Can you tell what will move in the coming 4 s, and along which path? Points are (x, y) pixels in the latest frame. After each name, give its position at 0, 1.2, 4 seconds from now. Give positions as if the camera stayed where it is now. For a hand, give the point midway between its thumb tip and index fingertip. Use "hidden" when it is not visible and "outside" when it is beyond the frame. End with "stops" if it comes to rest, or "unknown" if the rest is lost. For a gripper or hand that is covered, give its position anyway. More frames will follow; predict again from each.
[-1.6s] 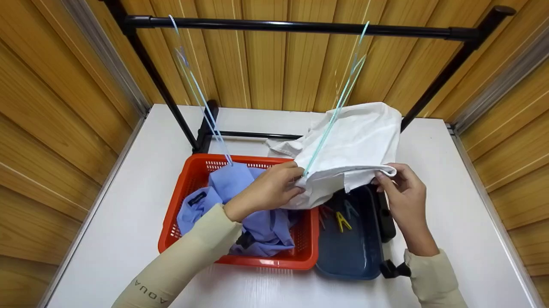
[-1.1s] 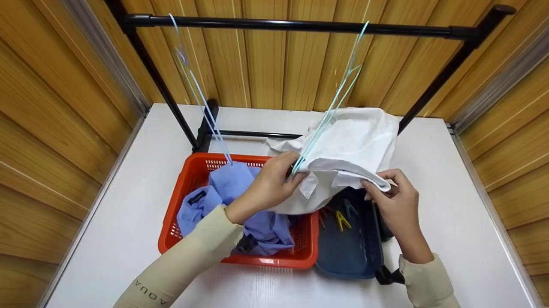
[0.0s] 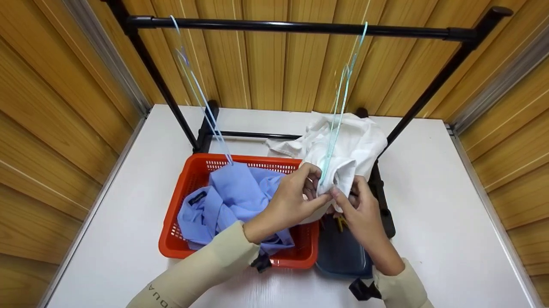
white shirt: (337, 158) (337, 171) hidden
right hand: (342, 187) (339, 201) unknown

